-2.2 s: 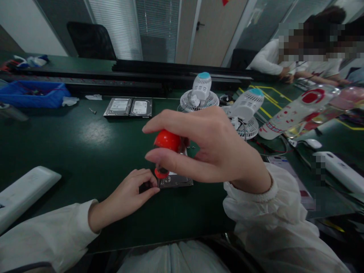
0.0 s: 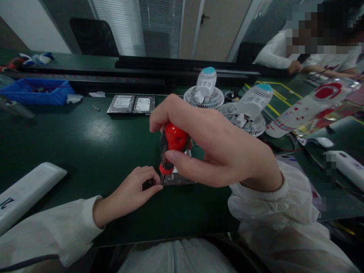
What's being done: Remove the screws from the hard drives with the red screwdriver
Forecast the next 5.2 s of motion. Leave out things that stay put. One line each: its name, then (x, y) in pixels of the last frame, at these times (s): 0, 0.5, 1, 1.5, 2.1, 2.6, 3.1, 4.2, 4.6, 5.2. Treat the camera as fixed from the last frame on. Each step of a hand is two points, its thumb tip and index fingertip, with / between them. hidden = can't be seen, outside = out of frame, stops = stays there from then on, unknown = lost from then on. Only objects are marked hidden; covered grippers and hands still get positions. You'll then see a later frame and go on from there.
red and black screwdriver: (171, 147) (174, 148) (172, 151) (176, 150) (175, 156) (176, 153) (176, 146) (178, 147) (179, 145) (177, 147)
right hand: (162, 147)/(154, 134) (159, 149)/(154, 128) (162, 150)/(148, 127) (145, 164)/(151, 120) (166, 167)/(141, 136) (152, 160)/(151, 123) (158, 149)/(158, 128) (158, 158)/(162, 128) (160, 159)/(162, 128) (169, 153)/(157, 132)

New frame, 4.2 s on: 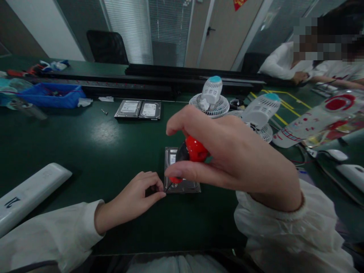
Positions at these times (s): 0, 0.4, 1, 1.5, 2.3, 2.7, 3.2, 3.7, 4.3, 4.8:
red and black screwdriver: (187, 156) (187, 154) (185, 156) (188, 154) (188, 153) (187, 154) (190, 154) (192, 150) (190, 156) (197, 151)
right hand: (166, 167)/(170, 136) (168, 168)/(170, 136) (177, 162)/(165, 139) (165, 165)/(169, 136) (175, 161)/(170, 131) (182, 159)/(170, 132) (184, 160)/(173, 134) (176, 161)/(180, 137) (193, 160)/(174, 130) (183, 158)/(180, 137)

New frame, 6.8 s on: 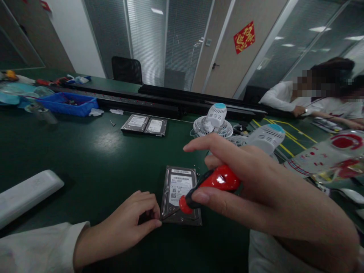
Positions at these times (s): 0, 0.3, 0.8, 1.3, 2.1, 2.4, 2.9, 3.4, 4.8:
right hand: (195, 190)/(184, 154) (192, 190)/(183, 155) (189, 187)/(179, 152) (198, 188)/(178, 154) (187, 184)/(184, 160) (193, 185)/(184, 164) (193, 185)/(183, 160) (196, 178)/(183, 156) (200, 176)/(181, 155)

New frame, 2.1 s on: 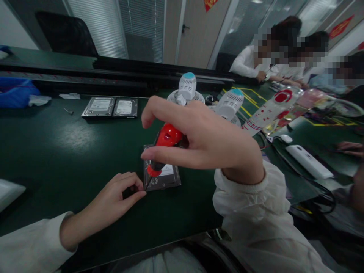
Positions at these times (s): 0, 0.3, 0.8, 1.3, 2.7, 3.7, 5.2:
red and black screwdriver: (162, 146) (160, 149) (160, 147) (159, 148) (157, 147) (159, 145) (155, 149)
right hand: (146, 146)/(145, 128) (151, 145)/(144, 130) (149, 144)/(142, 127) (152, 138)/(142, 124) (156, 136)/(140, 124) (153, 146)/(147, 126) (147, 156)/(134, 136)

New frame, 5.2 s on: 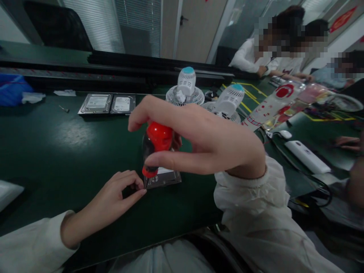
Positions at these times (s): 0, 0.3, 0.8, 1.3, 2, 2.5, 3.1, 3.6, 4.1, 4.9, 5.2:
red and black screwdriver: (155, 148) (157, 151) (158, 144) (158, 145) (159, 142) (156, 146) (152, 153) (154, 148) (160, 144) (149, 143) (150, 144)
right hand: (147, 155)/(132, 134) (163, 158)/(136, 138) (145, 150)/(145, 127) (152, 136)/(148, 125) (143, 148)/(145, 125) (155, 153)/(136, 136) (167, 162)/(120, 145) (149, 164)/(125, 126) (144, 155)/(141, 121) (139, 146)/(133, 120) (151, 150)/(132, 94)

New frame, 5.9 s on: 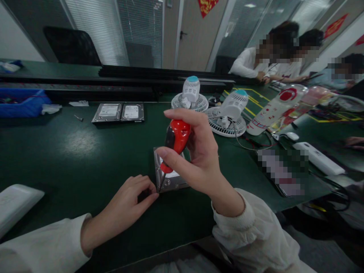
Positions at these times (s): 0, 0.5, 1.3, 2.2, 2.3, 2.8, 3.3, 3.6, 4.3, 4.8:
red and black screwdriver: (173, 146) (169, 149) (170, 152) (176, 150) (184, 152) (192, 154) (238, 175) (220, 189) (216, 187) (216, 187)
right hand: (163, 155)/(164, 115) (161, 164)/(168, 123) (152, 162)/(168, 123) (153, 158)/(175, 128) (157, 161)/(181, 133) (176, 158)/(193, 134) (232, 181)/(250, 178) (219, 197)/(218, 195) (213, 147)/(213, 149) (201, 148)/(202, 142)

